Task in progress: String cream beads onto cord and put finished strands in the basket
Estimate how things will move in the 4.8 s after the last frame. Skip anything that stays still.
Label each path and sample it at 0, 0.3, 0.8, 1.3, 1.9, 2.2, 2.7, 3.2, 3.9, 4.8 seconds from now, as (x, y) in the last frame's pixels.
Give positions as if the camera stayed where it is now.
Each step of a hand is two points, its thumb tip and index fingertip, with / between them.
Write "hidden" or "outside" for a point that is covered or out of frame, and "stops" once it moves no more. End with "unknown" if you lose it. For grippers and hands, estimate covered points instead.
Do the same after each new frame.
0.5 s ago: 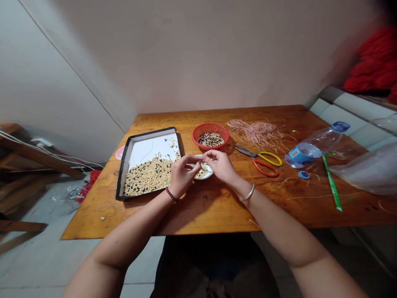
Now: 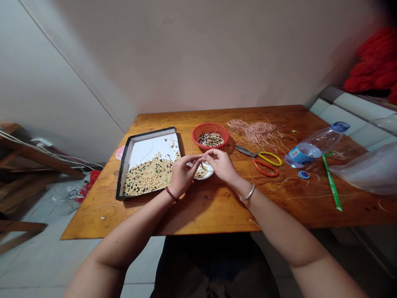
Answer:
left hand: (203, 161)/(204, 158) (201, 159)/(201, 161) (198, 157)/(197, 161) (197, 156)/(197, 162) (197, 156)/(198, 159) (196, 155)/(197, 160) (199, 156)/(198, 161) (195, 156)/(196, 160) (196, 157)/(197, 161) (198, 159)/(197, 163)
right hand: (203, 155)/(203, 157) (203, 155)/(203, 158) (204, 154)/(204, 157) (206, 152)/(206, 155) (209, 151)/(208, 156) (206, 152)/(206, 156) (206, 151)/(206, 165) (207, 153)/(208, 163) (206, 153)/(209, 165) (201, 155)/(204, 162)

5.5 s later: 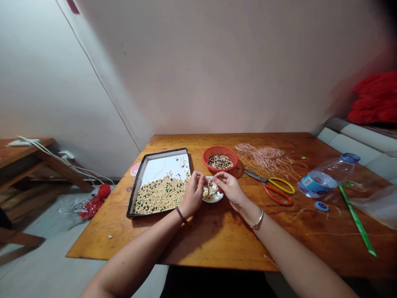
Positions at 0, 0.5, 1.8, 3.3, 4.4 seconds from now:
left hand: (205, 176)/(205, 181) (204, 173)/(203, 179) (211, 180)/(211, 180) (211, 186)/(207, 184) (210, 180)/(202, 181)

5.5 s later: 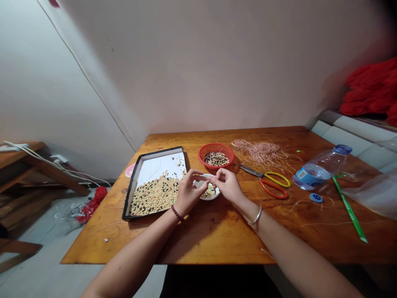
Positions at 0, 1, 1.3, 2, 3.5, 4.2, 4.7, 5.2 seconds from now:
right hand: (209, 177)/(218, 180) (209, 176)/(212, 174) (205, 185)/(210, 176) (208, 180)/(219, 178) (208, 178)/(212, 177) (207, 178)/(204, 178) (207, 176)/(207, 179) (208, 175)/(210, 178)

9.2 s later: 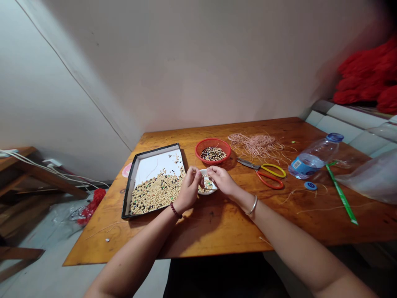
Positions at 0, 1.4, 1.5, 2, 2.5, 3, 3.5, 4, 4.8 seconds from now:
cream bead bracelet: (205, 180) (207, 178) (206, 178) (208, 179) (208, 179) (208, 179) (208, 179) (209, 177) (213, 171)
left hand: (201, 172)/(200, 177) (201, 171)/(202, 175) (201, 171)/(201, 174) (208, 175)/(203, 173) (208, 176)/(206, 171) (207, 176)/(208, 177) (207, 177)/(207, 177) (206, 177)/(205, 177) (200, 171)/(198, 167)
right hand: (206, 169)/(208, 176) (213, 162)/(209, 173) (209, 164)/(208, 175) (208, 167)/(210, 177) (207, 166)/(214, 177) (210, 165)/(215, 178) (212, 164)/(216, 179) (212, 165)/(216, 180) (213, 164)/(212, 164)

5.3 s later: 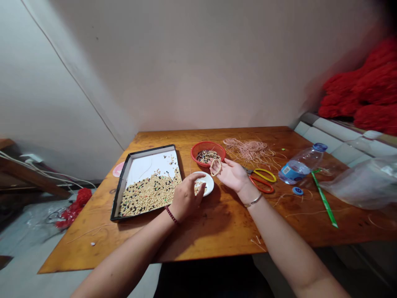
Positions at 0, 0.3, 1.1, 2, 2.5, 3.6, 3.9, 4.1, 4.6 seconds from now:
cream bead bracelet: (215, 167) (219, 161) (209, 175) (211, 192) (204, 180) (200, 151) (203, 155) stops
left hand: (204, 186)/(204, 175) (205, 185)/(205, 175) (208, 179)/(208, 175) (206, 180)/(211, 180) (181, 169)/(184, 166) (189, 181)/(187, 176) (191, 182)/(188, 176) (190, 181)/(187, 175) (179, 174)/(176, 171)
right hand: (222, 160)/(217, 157) (227, 156)/(223, 151) (212, 169)/(208, 162) (213, 162)/(200, 171) (215, 162)/(197, 171) (200, 148)/(198, 148) (203, 155)/(202, 152) (203, 145)/(200, 141) (286, 160)/(290, 152)

